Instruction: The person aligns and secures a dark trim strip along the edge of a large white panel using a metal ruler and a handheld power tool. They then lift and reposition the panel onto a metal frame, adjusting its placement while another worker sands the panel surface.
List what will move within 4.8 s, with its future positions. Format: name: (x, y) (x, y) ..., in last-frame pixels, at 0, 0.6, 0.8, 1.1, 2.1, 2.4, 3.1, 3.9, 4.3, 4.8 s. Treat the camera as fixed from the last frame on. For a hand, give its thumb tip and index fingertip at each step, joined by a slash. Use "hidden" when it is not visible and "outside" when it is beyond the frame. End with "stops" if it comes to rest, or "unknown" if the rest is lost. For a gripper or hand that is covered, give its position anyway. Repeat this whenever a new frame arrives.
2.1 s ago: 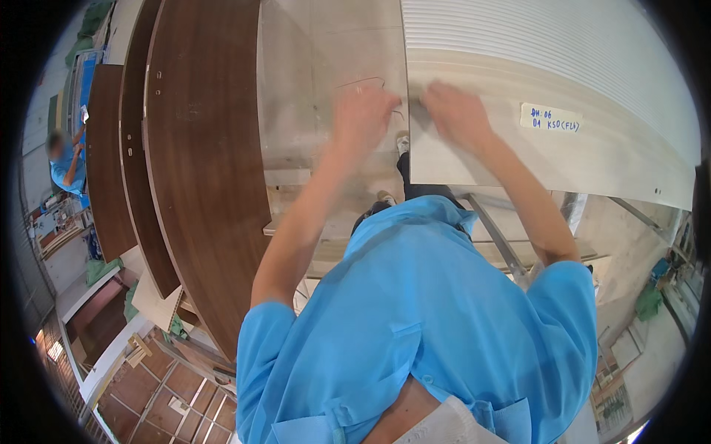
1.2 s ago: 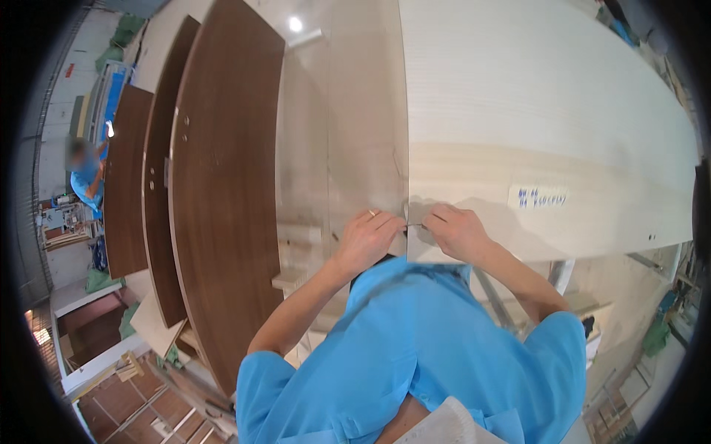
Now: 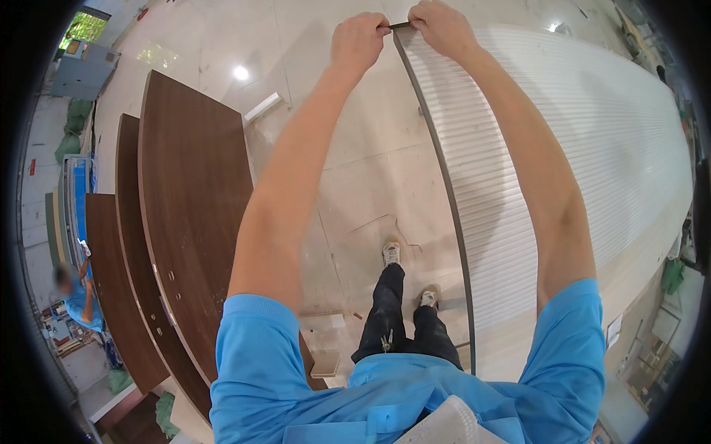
flat metal scraper blade: (400, 24) (404, 45) (411, 60) (425, 100) (475, 307) (476, 366) (384, 24) (452, 138) (481, 285) (491, 387)
left hand: (384, 28)/(383, 27) (388, 51)/(389, 50) (396, 66)/(397, 63) (410, 105)/(410, 103) (454, 319)/(463, 314) (455, 376)/(465, 373) (383, 42)/(380, 38) (434, 154)/(437, 149) (460, 292)/(468, 289) (469, 388)/(479, 386)
right hand: (420, 20)/(417, 23) (430, 41)/(421, 40) (441, 59)/(430, 57) (456, 98)/(443, 96) (496, 307)/(491, 308) (493, 370)/(489, 367) (552, 278)/(554, 271) (551, 272)/(552, 266) (551, 309)/(553, 305) (575, 296)/(577, 288)

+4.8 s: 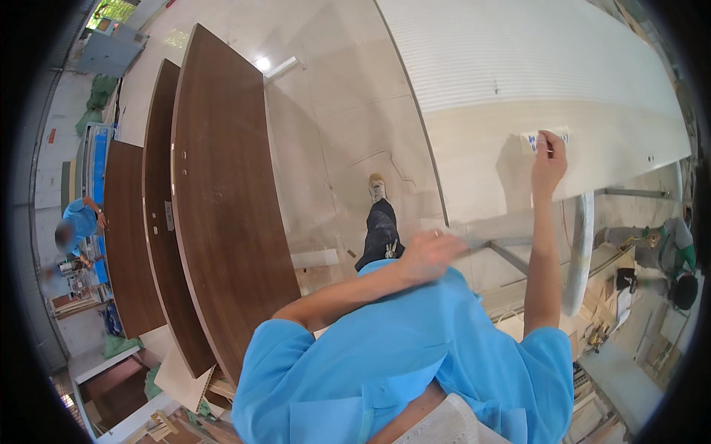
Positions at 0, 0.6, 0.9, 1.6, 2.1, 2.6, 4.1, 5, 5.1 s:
flat metal scraper blade: (475, 248) outside outside (388, 19) (407, 58) (398, 61) (520, 167) (502, 148) (505, 142)
left hand: (449, 250)/(460, 244) outside outside (371, 22)/(373, 21) (383, 67)/(389, 62) (373, 71)/(374, 70) (453, 145)/(464, 117) (408, 1)/outside (447, 15)/outside
right hand: (540, 137)/(540, 130) outside outside (408, 17)/(404, 18) (429, 61)/(421, 55) (406, 79)/(404, 77) (511, 186)/(510, 186) (489, 145)/(492, 146) (492, 141)/(495, 141)

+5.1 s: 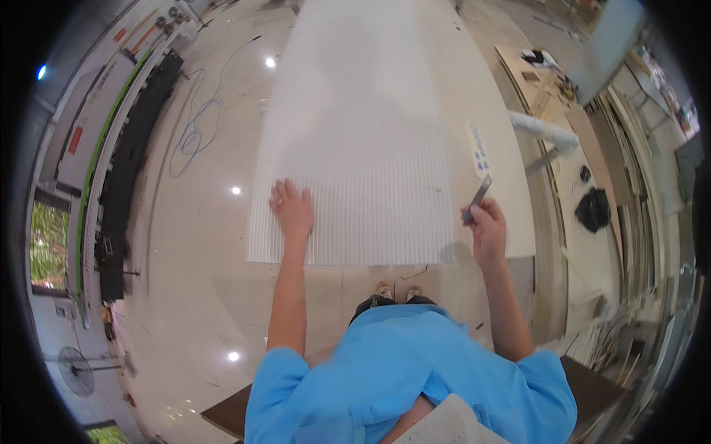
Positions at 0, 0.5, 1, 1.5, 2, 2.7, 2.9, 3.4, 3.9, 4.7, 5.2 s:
flat metal scraper blade: (479, 196) (549, 245) (494, 272) (548, 243) (510, 244) (261, 249) (422, 244) (456, 243) (454, 247) (338, 248) (353, 240)
left hand: (305, 193)/(282, 183) (445, 321)/(471, 307) (271, 259)/(279, 238) (261, 247)/(267, 225) (264, 250)/(271, 227) (220, 191)/(227, 176) (272, 175)/(277, 158) (283, 178)/(286, 160) (283, 179)/(285, 161) (241, 193)/(241, 177) (226, 282)/(227, 284)
right hand: (476, 209)/(476, 205) (540, 255)/(546, 247) (482, 271)/(485, 271) (539, 247)/(543, 247) (504, 252)/(511, 244) (269, 261)/(269, 249) (411, 262)/(417, 254) (455, 259)/(458, 246) (451, 260)/(455, 249) (340, 260)/(339, 251) (347, 257)/(349, 246)

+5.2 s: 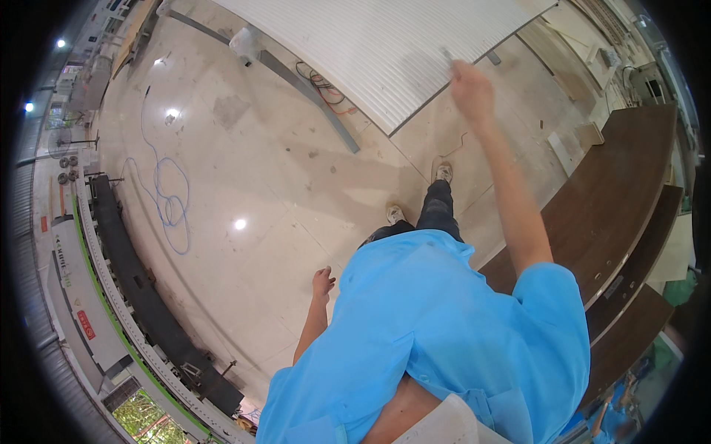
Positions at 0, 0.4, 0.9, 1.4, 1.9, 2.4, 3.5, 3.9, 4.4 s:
flat metal scraper blade: (449, 59) (433, 68) (461, 63) (549, 5) (467, 61) (421, 96) (506, 42) (550, 7) (526, 24)
left hand: (328, 265)/(328, 269) (317, 241)/(317, 241) (316, 174)/(318, 171) (324, 119)/(316, 123) (317, 130)/(305, 138) (322, 122)/(325, 126) (319, 198)/(325, 204) (325, 204)/(330, 214) (335, 205)/(340, 213)
right hand: (457, 78)/(450, 68) (443, 91)/(438, 84) (464, 79)/(463, 72) (551, 9)/(551, 8) (484, 71)/(476, 68) (448, 110)/(437, 94) (504, 54)/(502, 50) (550, 9)/(550, 9) (523, 31)/(525, 27)

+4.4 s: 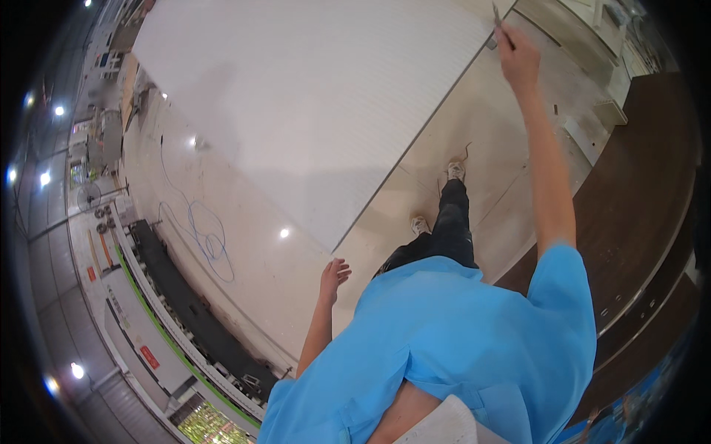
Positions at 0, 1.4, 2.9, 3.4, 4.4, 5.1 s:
flat metal scraper blade: (499, 20) (472, 116) (376, 190) (323, 272) (603, 173) (589, 54)
left hand: (335, 260)/(343, 262) (337, 204)/(334, 178) (304, 269)/(295, 255) (305, 264)/(298, 251) (464, 47)/(468, 20) outside
right hand: (497, 32)/(498, 25) (452, 122)/(451, 112) (414, 178)/(397, 158) (376, 239)/(356, 227) (584, 164)/(580, 170) (575, 71)/(574, 75)

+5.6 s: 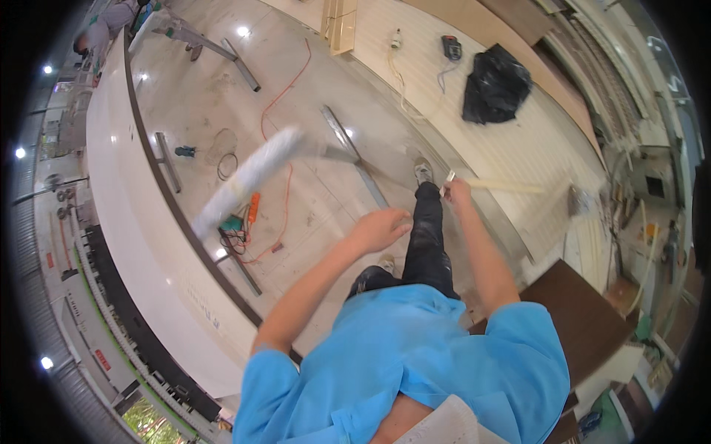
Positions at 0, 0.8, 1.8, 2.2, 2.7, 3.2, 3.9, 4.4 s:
flat metal scraper blade: (449, 181) hidden hidden hidden (404, 26) (404, 26) (404, 26) hidden
black and red battery pack: (451, 48) (451, 48) (404, 74) (382, 79) (365, 81) (407, 138) (485, 374) (431, 423)
small white wired rotary tool: (396, 40) (396, 40) (396, 40) (396, 40) (419, 56) (460, 170) (493, 377) (437, 425)
left hand: (407, 229)/(405, 217) (431, 47)/(427, 51) (400, 72)/(393, 74) (376, 84)/(381, 82) (358, 91)/(355, 83) (419, 139)/(374, 111) (472, 350)/(501, 322) (420, 407)/(447, 391)
right hand: (445, 180)/(445, 182) (447, 59)/(470, 58) (401, 100)/(421, 85) (389, 71)/(404, 71) (410, 63)/(413, 60) (427, 175)/(449, 149) (475, 374)/(501, 363) (424, 420)/(444, 415)

